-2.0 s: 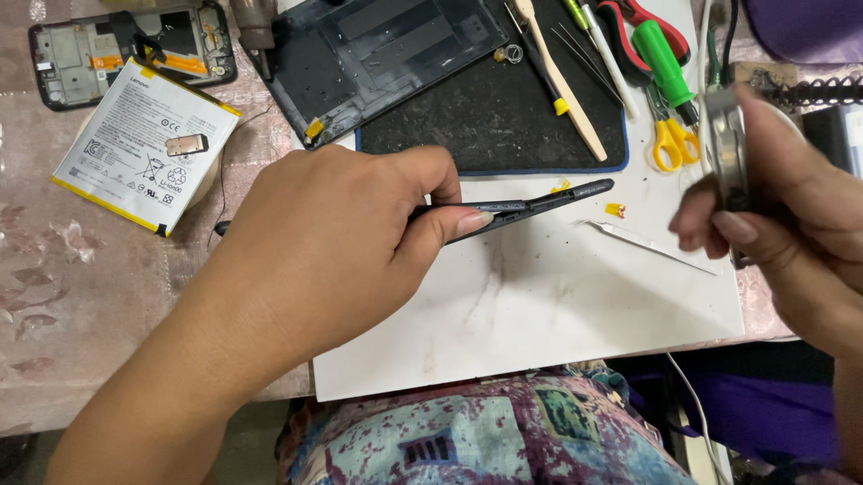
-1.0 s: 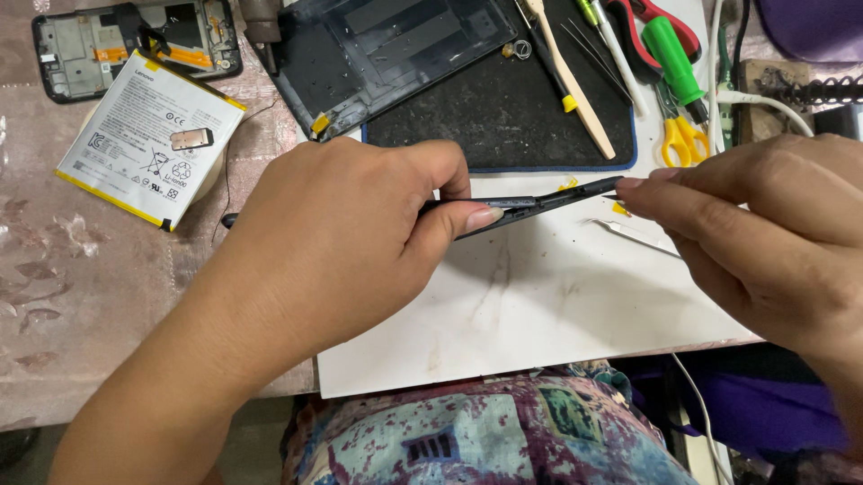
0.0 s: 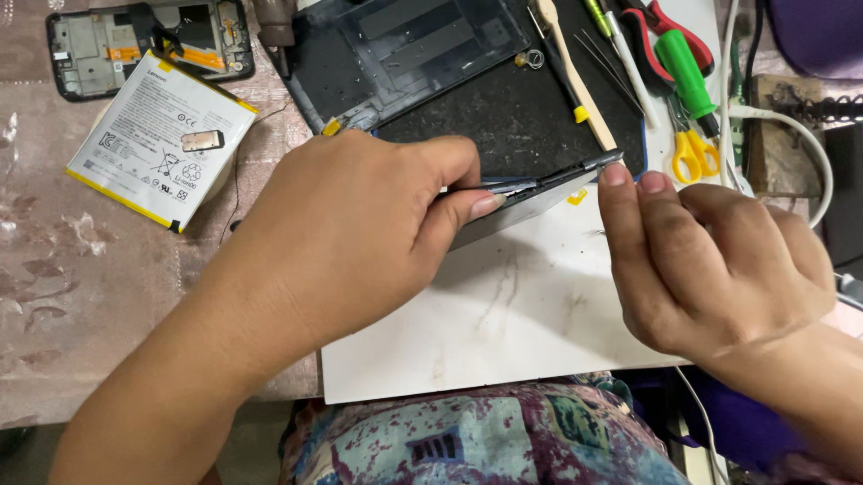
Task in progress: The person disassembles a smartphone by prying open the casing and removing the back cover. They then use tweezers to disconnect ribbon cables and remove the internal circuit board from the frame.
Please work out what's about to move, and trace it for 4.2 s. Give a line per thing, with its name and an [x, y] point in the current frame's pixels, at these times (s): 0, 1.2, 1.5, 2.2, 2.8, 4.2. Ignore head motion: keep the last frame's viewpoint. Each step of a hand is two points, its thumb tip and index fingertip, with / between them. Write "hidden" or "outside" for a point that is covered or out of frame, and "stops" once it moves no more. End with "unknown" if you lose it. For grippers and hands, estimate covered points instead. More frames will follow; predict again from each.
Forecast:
opened tablet body with circuit board and orange ribbon cable: [452, 202] [483, 251] [482, 242] [478, 241] [475, 242] [469, 276]
black plastic tablet frame: [449, 193] [482, 252] [482, 241] [478, 240] [475, 240] [469, 279]
flat metal pry tool: [647, 191] hidden hidden [721, 236] [718, 233] [644, 319]
left hand: [493, 199]/[457, 205] [521, 266]/[465, 263] [528, 243]/[467, 243] [514, 241]/[461, 243] [514, 243]/[461, 241] [502, 343]/[509, 316]
right hand: [655, 196]/[617, 155] [675, 230]/[638, 212] [686, 222]/[657, 206] [727, 229]/[698, 229] [708, 224]/[678, 218] [609, 283]/[598, 270]

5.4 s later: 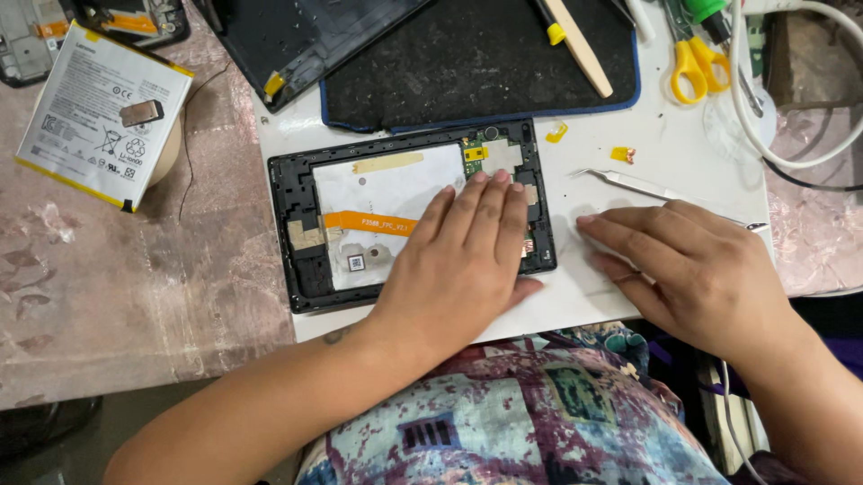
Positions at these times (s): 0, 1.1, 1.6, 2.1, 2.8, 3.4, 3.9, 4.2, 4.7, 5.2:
opened tablet body with circuit board and orange ribbon cable: [409, 216] [368, 241] [360, 248] [397, 229] [388, 246] [397, 258] [416, 265] [422, 275] [434, 286] [442, 280]
black plastic tablet frame: [409, 216] [368, 241] [360, 248] [397, 229] [388, 246] [397, 255] [415, 256] [424, 287] [436, 305] [444, 302]
flat metal pry tool: hidden [595, 238] [557, 237] [652, 234] [562, 221] [523, 176] [600, 239] [668, 161] [616, 218] [612, 229]
left hand: [537, 285]/[516, 192] [504, 316]/[453, 292] [497, 331]/[472, 270] [431, 412]/[448, 369] [283, 211]/[242, 164] [277, 214]/[244, 185] [318, 275]/[228, 254] [323, 295]/[247, 304] [318, 314]/[262, 324] [328, 304]/[271, 324]
right hand: [606, 262]/[588, 225] [573, 244]/[556, 192] [529, 258]/[520, 209] [615, 242]/[610, 190] [536, 228]/[527, 191] [481, 236]/[472, 161] [530, 275]/[536, 211] [632, 198]/[606, 111] [595, 256]/[529, 246] [583, 273]/[548, 244]

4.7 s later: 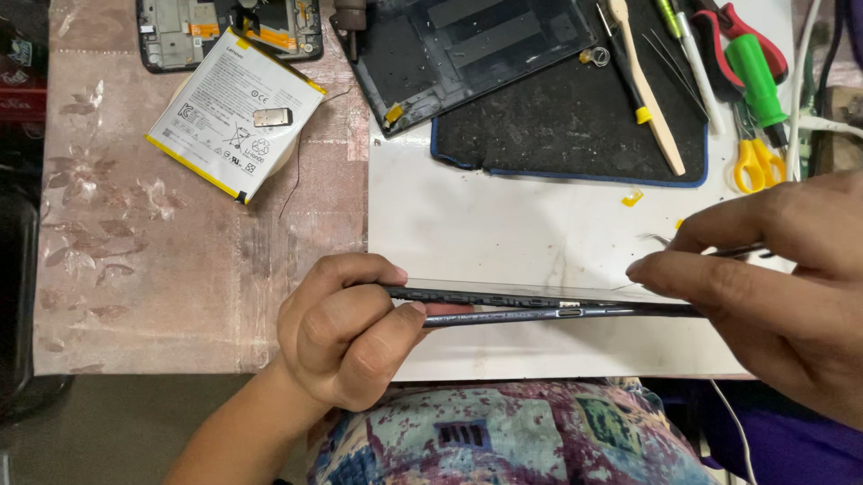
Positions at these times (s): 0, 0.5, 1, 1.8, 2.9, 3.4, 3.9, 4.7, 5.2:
opened tablet body with circuit board and orange ribbon cable: [539, 298] [541, 295] [537, 298] [542, 301] [516, 276] [513, 270] [526, 272] [535, 248] [543, 215]
black plastic tablet frame: [539, 315] [540, 315] [536, 318] [542, 317] [515, 283] [512, 285] [523, 305] [532, 273] [540, 232]
flat metal pry tool: [721, 256] [717, 264] [746, 273] [809, 185] [794, 206] [789, 195] [843, 259] [854, 193] [749, 193]
left hand: [441, 305]/[417, 299] [442, 300]/[417, 302] [444, 304]/[416, 304] [470, 290]/[426, 290] [589, 306]/[605, 279] [595, 306]/[607, 281] [599, 326]/[598, 323] [608, 281]/[626, 283] [638, 245]/[656, 225]
right hand: [692, 288]/[639, 271] [683, 301]/[657, 271] [692, 316]/[665, 282] [683, 349]/[652, 307] [639, 301]/[619, 269] [648, 287]/[621, 260] [690, 323]/[655, 291] [679, 301]/[669, 283] [682, 236]/[662, 237]

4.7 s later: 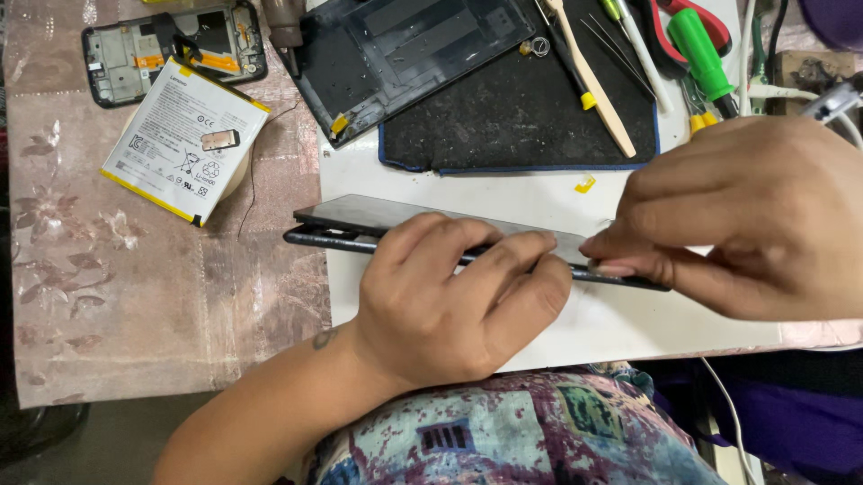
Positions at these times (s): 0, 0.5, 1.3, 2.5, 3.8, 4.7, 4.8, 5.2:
opened tablet body with circuit board and orange ribbon cable: [479, 236] [489, 203] [491, 210] [495, 201] [506, 230] [456, 272] stops
black plastic tablet frame: [479, 260] [489, 221] [492, 226] [495, 216] [498, 238] [468, 289] [471, 296] [482, 281]
flat metal pry tool: [769, 148] [685, 161] hidden hidden hidden [663, 213] [667, 219] [678, 217]
left hand: [535, 257]/[549, 257] [560, 219]/[573, 197] [576, 218]/[568, 233] [584, 218]/[607, 192] [555, 206]/[596, 171] [468, 132]/[484, 163] [462, 126]/[482, 158] [455, 132]/[484, 127]
right hand: [623, 273]/[612, 257] [627, 210]/[612, 214] [683, 227]/[638, 206] [662, 217]/[641, 215] [653, 243]/[689, 143] [589, 237]/[579, 204] [596, 242]/[580, 213] [612, 219]/[602, 197]

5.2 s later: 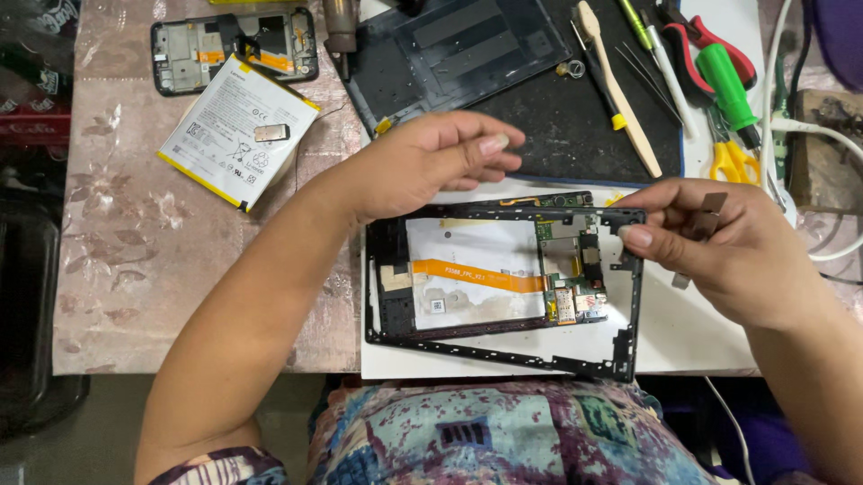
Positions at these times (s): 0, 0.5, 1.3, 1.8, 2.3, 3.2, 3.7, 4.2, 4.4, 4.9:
black plastic tablet frame: [502, 290] [522, 229] [526, 124] [501, 110] [219, 71] [200, 99] [224, 121] [262, 157] stops
flat metal pry tool: [699, 240] [745, 212] [739, 188] [735, 174] [685, 208] [679, 182] [720, 127] [701, 135] [693, 138] [676, 145]
left hand: [494, 141]/[518, 141] [355, 65]/[377, 59] [294, 61]/[370, 89] [327, 80]/[361, 74] outside/[12, 28] [45, 65]/[83, 76] unknown
right hand: [634, 238]/[624, 217] [690, 188]/[677, 169] [686, 187]/[699, 204] [641, 170]/[643, 175] [641, 155]/[633, 155] [631, 145]/[632, 133] [689, 126]/[706, 78] [696, 128]/[676, 125] [676, 133]/[659, 134] [651, 150]/[637, 155]

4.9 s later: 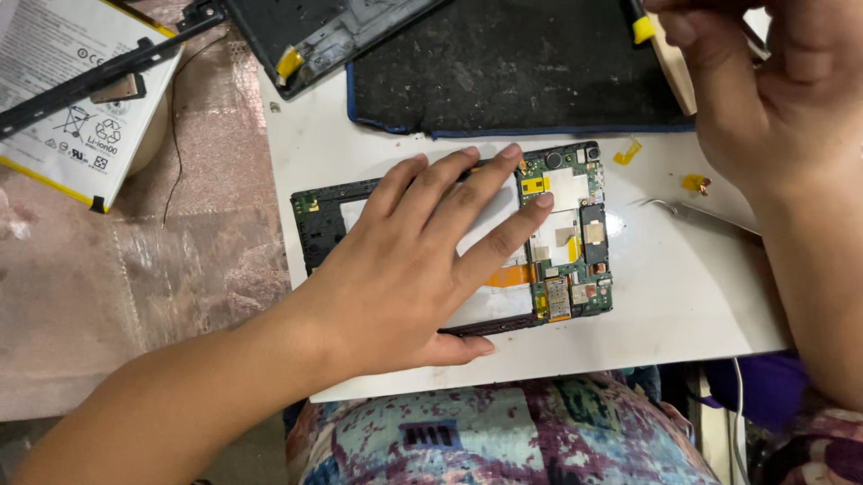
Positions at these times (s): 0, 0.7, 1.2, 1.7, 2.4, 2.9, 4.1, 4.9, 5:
opened tablet body with circuit board and orange ribbon cable: [454, 245] [386, 238] [385, 239] [379, 235] [381, 234] [379, 234] [386, 235] stops
flat metal pry tool: [748, 38] [612, 140] [655, 175] [601, 209] [593, 213] [593, 205] [601, 173] [589, 180] [587, 181]
left hand: [484, 359]/[539, 201] [419, 340]/[458, 180] [454, 337]/[485, 191] [446, 339]/[487, 223] [452, 337]/[488, 263] [457, 329]/[496, 259] [431, 349]/[483, 206] [435, 341]/[473, 194] [435, 341]/[475, 193]
right hand: [705, 45]/[682, 53] [630, 137]/[609, 111] [639, 202]/[606, 179] [562, 240]/[554, 211] [549, 239]/[553, 213] [552, 243]/[545, 214] [594, 180]/[600, 157] [577, 191]/[592, 172] [577, 193]/[588, 174]

